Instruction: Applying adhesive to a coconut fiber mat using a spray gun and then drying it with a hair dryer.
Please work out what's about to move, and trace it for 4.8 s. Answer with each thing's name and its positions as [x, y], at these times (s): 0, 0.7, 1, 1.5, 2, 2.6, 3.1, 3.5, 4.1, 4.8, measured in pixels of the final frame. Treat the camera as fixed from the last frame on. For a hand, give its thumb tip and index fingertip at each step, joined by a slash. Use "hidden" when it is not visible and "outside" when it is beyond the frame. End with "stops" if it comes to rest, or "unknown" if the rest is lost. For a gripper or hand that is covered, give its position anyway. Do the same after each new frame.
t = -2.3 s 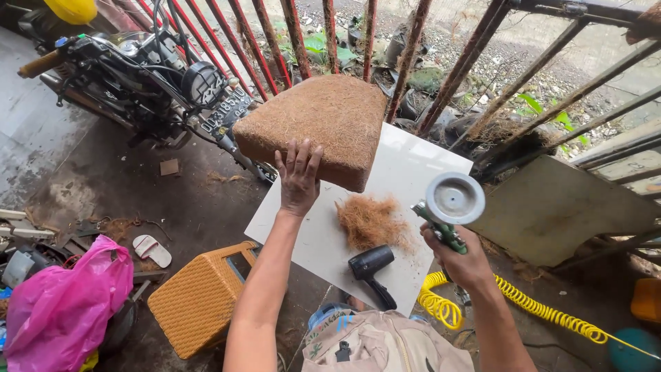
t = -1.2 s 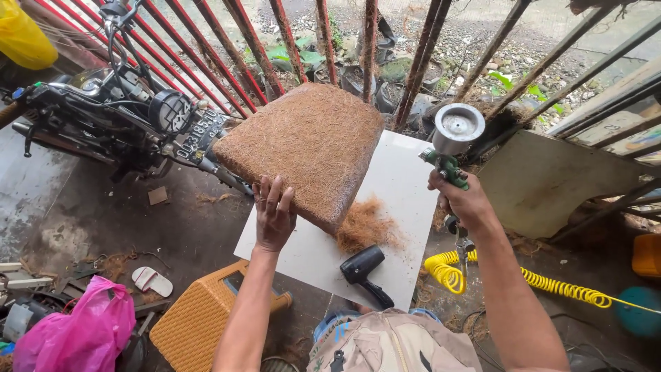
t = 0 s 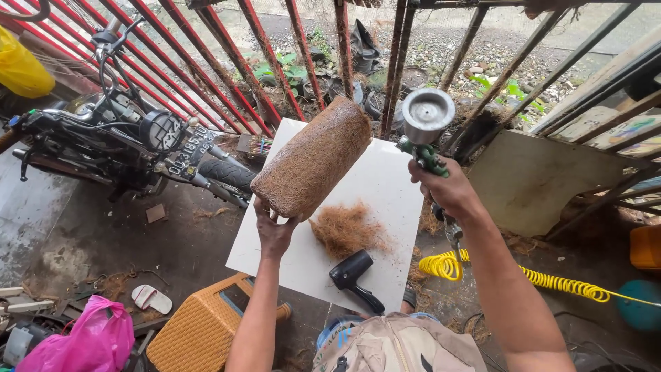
brown coconut fiber mat: [313, 158] [310, 165] [320, 168] [324, 156] [331, 161] [333, 160] [315, 153] [322, 154] [319, 157] [324, 154]
green spray gun with metal cup: [424, 144] [435, 156] [447, 171] [425, 186] [436, 177] [425, 173] [435, 205] [415, 212] [441, 203] [445, 202]
left hand: [302, 215]/[268, 190] [300, 221]/[271, 199] [305, 216]/[286, 205] [331, 202]/[300, 204] [336, 205]/[308, 205] [335, 206]/[308, 204] [315, 198]/[300, 204] [325, 193]/[308, 204] [322, 197]/[305, 206] [328, 196]/[306, 206]
right hand: [408, 167]/[414, 180] [424, 172]/[431, 187] [430, 185]/[434, 199] [415, 214]/[417, 218] [416, 194]/[419, 210] [405, 186]/[407, 204] [418, 219]/[420, 231] [405, 231]/[410, 238] [428, 221]/[433, 231] [428, 217]/[429, 223]

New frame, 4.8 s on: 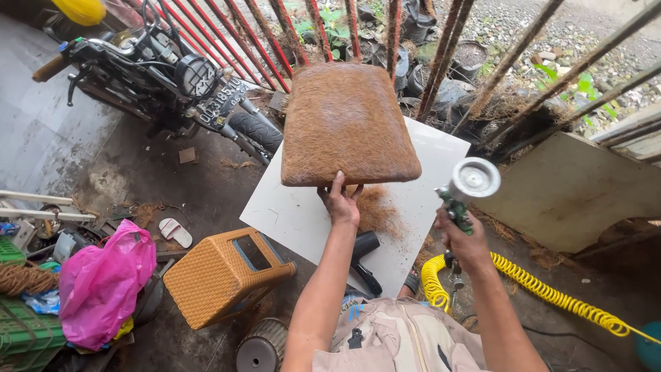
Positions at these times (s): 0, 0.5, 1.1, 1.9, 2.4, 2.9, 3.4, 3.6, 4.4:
brown coconut fiber mat: [346, 125] [376, 133] [382, 156] [410, 181] [441, 183] [408, 168] [358, 159] [354, 159] [345, 151]
green spray gun with metal cup: [463, 199] [516, 174] [538, 165] [543, 146] [581, 183] [585, 213] [510, 223] [501, 226] [479, 229]
left hand: [342, 170]/[319, 175] [354, 187]/[336, 171] [352, 208]/[362, 203] [357, 220]/[364, 210] [368, 209]/[382, 190] [372, 205]/[363, 191] [355, 204]/[354, 201] [353, 202]/[352, 199] [348, 190]/[332, 202]
right hand: [441, 212]/[441, 218] [485, 180]/[476, 177] [504, 169]/[506, 165] [491, 166]/[502, 147] [514, 197]/[530, 164] [538, 214]/[538, 198] [483, 232]/[478, 231] [473, 237]/[470, 234] [457, 237]/[456, 237]

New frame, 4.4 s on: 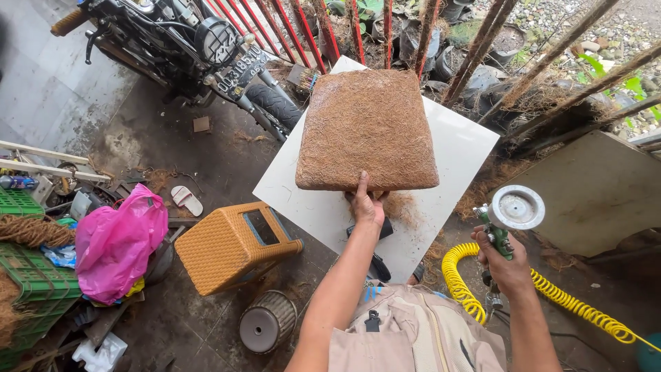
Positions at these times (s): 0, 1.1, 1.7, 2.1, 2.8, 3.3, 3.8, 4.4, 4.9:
brown coconut fiber mat: [367, 131] [367, 138] [370, 142] [407, 85] [411, 103] [404, 103] [401, 117] [391, 125] [400, 116]
green spray gun with metal cup: [504, 225] [511, 229] [488, 229] [504, 202] [548, 183] [542, 178] [554, 183] [536, 187] [519, 186]
left hand: [367, 173]/[348, 183] [366, 180]/[361, 177] [375, 171]/[337, 171] [416, 125]/[365, 91] [415, 120]/[414, 80] [403, 129]/[431, 103] [405, 136]/[430, 122] [401, 141]/[421, 129] [410, 148]/[430, 141]
right hand: [479, 232]/[477, 231] [483, 236]/[485, 233] [465, 240]/[462, 238] [465, 208]/[462, 210] [508, 185]/[509, 203] [506, 187]/[501, 202] [521, 191]/[512, 205] [505, 196]/[505, 215] [494, 199]/[499, 216]

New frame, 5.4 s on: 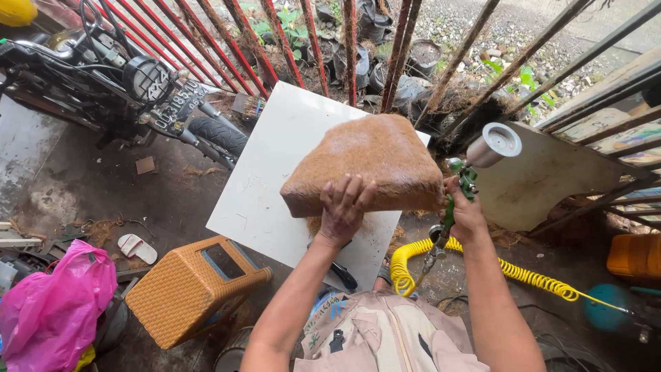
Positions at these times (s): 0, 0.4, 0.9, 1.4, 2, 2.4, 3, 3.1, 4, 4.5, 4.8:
brown coconut fiber mat: [365, 165] [361, 163] [366, 125] [360, 168] [299, 141] [297, 137] [295, 138] [295, 138] [299, 153] [297, 157] [294, 160]
green spray gun with metal cup: [472, 172] [462, 172] [511, 171] [483, 169] [416, 205] [401, 206] [403, 207] [406, 202] [423, 183] [421, 193] [417, 198]
left hand: [361, 196]/[373, 184] [366, 192]/[387, 190] [324, 210]/[255, 172] [307, 215]/[298, 188] [301, 189]/[272, 188] [313, 195]/[264, 190] [314, 197]/[263, 192] [313, 197]/[263, 192] [311, 207]/[261, 198] [306, 209]/[261, 203] [301, 208]/[263, 205]
right hand: [452, 178]/[445, 188] [452, 178]/[443, 188] [469, 189]/[472, 163] [453, 183]/[451, 174] [395, 220]/[401, 228] [387, 222]/[399, 233] [389, 224]/[399, 231] [391, 219]/[400, 226] [405, 197]/[407, 209] [404, 208]/[411, 221] [402, 213]/[411, 224]

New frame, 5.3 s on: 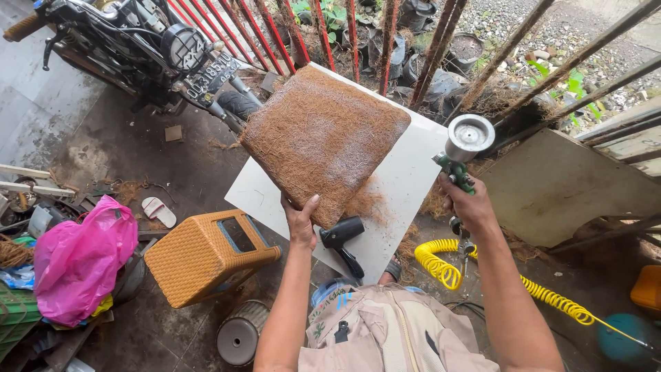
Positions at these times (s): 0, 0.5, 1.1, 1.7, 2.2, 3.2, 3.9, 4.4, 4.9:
brown coconut fiber mat: [324, 143] [333, 134] [334, 127] [325, 123] [321, 108] [348, 122] [347, 129] [352, 132] [356, 140]
green spray gun with metal cup: [460, 160] [449, 167] [416, 199] [410, 198] [417, 185] [423, 180] [400, 161] [420, 139] [445, 125]
left hand: [320, 193]/[286, 182] [329, 174]/[296, 174] [337, 151]/[314, 166] [333, 148]/[321, 169] [348, 154]/[296, 161] [351, 177]/[307, 160] [352, 184]/[306, 161] [350, 191]/[306, 164] [347, 198]/[305, 169]
right hand: [439, 175]/[442, 192] [430, 184]/[435, 198] [404, 217]/[410, 220] [395, 216]/[403, 224] [402, 202]/[408, 213] [403, 195]/[406, 203] [382, 178]/[391, 189] [396, 156]/[404, 174] [424, 142]/[426, 159]

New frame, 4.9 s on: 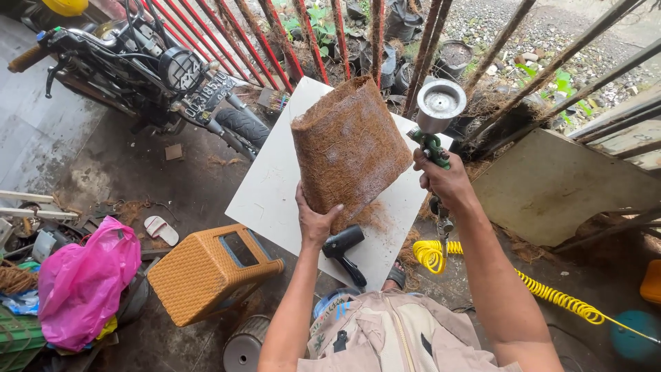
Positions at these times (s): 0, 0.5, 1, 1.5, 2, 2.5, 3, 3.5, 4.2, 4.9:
brown coconut fiber mat: [349, 150] [356, 152] [358, 154] [363, 160] [364, 167] [357, 163] [354, 161] [352, 162] [323, 174] [310, 177]
green spray gun with metal cup: [433, 131] [434, 122] [421, 129] [437, 117] [442, 110] [452, 130] [461, 149] [471, 152] [483, 156] [464, 189]
left hand: [343, 207]/[301, 180] [344, 213]/[304, 184] [347, 213]/[308, 182] [343, 216]/[309, 182] [339, 220]/[305, 183] [335, 219]/[304, 186] [331, 216]/[306, 190] [321, 216]/[302, 185] [284, 226]/[283, 206] [282, 225]/[284, 210]
right hand: [414, 148]/[417, 164] [418, 141]/[425, 159] [406, 150]/[413, 165] [421, 134]/[424, 149] [428, 129]/[435, 147] [440, 151]/[443, 162] [448, 168]/[452, 180] [458, 173]/[464, 185] [468, 180]/[471, 192] [452, 211]/[457, 216]

